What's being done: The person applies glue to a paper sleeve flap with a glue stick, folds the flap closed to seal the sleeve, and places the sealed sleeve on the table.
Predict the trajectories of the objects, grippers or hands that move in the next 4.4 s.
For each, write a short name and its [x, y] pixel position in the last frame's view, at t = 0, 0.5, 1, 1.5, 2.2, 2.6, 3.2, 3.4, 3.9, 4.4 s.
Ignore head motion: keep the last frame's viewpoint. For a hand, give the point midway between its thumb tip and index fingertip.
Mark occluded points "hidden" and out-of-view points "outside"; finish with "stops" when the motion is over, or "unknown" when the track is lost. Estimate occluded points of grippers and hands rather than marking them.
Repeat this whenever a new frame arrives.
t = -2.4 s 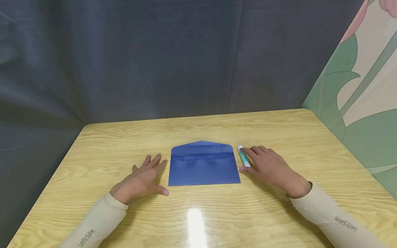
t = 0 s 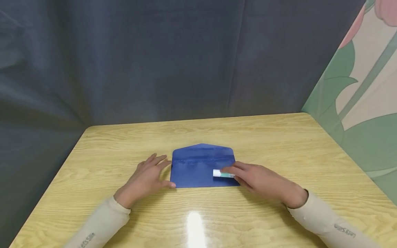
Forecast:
teal and white glue stick: [226, 174] [209, 185] [207, 183] [210, 184] [211, 184] [211, 185] [212, 185] stops
small white glue stick cap: [216, 173] [199, 184] [196, 183] [199, 185] [200, 184] [200, 185] [201, 185] [202, 185] [201, 185] [197, 182]
left hand: [178, 174] [207, 186] [206, 190] [209, 190] [207, 191] [209, 189] [209, 187] [209, 188] [209, 189] [205, 188]
right hand: [232, 175] [218, 185] [214, 184] [217, 188] [221, 189] [222, 190] [223, 190] [223, 190] [223, 190] [225, 187]

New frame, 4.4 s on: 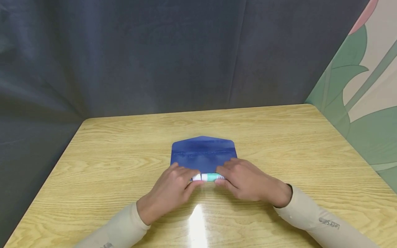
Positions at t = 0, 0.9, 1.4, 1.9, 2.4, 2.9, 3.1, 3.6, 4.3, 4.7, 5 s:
teal and white glue stick: [213, 177] [217, 172] [217, 173] [219, 173] [219, 173] [219, 173] [219, 173] [219, 174] [218, 175] [214, 179] [209, 184]
small white glue stick cap: [197, 177] [185, 167] [182, 167] [166, 158] [156, 163] stops
left hand: [205, 183] [194, 172] [192, 171] [173, 161] [163, 163] [164, 164] [163, 163] [166, 160] [195, 176] [209, 187] [210, 189]

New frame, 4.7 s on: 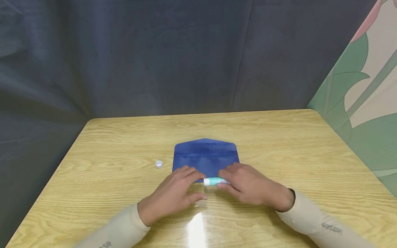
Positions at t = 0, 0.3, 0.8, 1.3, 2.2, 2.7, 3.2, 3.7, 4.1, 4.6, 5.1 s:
teal and white glue stick: [216, 181] [212, 186] [207, 185] [204, 180] [203, 175] stops
left hand: [212, 189] [213, 191] [211, 190] [207, 185] [207, 179] stops
right hand: [226, 186] [221, 191] [216, 192] [222, 184] [219, 177] [220, 177] [220, 176] [219, 177] [221, 175] [225, 171] [218, 175]

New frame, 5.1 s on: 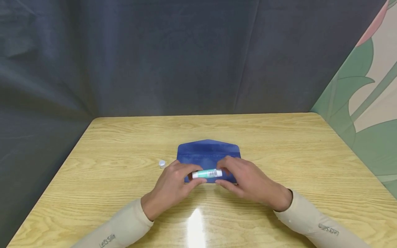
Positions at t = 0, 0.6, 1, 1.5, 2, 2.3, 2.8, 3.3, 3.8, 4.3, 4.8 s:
teal and white glue stick: [207, 174] [208, 176] [208, 176] [208, 177] [209, 179] [209, 179] [211, 184] [212, 187] [213, 189] [215, 174] [204, 157]
left hand: [209, 179] [210, 181] [210, 181] [211, 182] [211, 183] [211, 184] [214, 187] [213, 190] [215, 193] [201, 184] [201, 184]
right hand: [221, 176] [222, 177] [223, 177] [224, 178] [227, 179] [223, 177] [215, 187] [215, 189] [212, 192] [214, 178] [205, 163]

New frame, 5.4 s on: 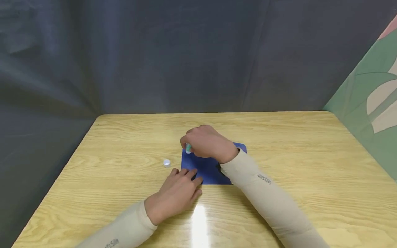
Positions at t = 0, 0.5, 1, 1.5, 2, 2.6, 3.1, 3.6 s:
teal and white glue stick: [189, 147] [184, 153] [190, 154] [205, 154] [219, 154] [239, 156] [250, 155] [225, 152]
right hand: [192, 151] [188, 155] [195, 154] [209, 156] [224, 156] [247, 157] [258, 158] [229, 157]

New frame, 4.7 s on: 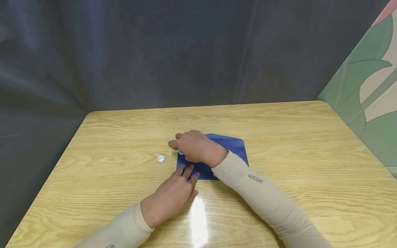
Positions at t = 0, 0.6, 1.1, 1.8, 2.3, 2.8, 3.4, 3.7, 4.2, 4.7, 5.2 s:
teal and white glue stick: [181, 151] [182, 151] [187, 151] [202, 150] [218, 150] [235, 151] [239, 150] [241, 150] [244, 148] [247, 143] [217, 147]
right hand: [185, 153] [187, 153] [192, 152] [208, 153] [224, 153] [242, 154] [244, 155] [244, 152] [249, 154] [253, 148] [221, 149]

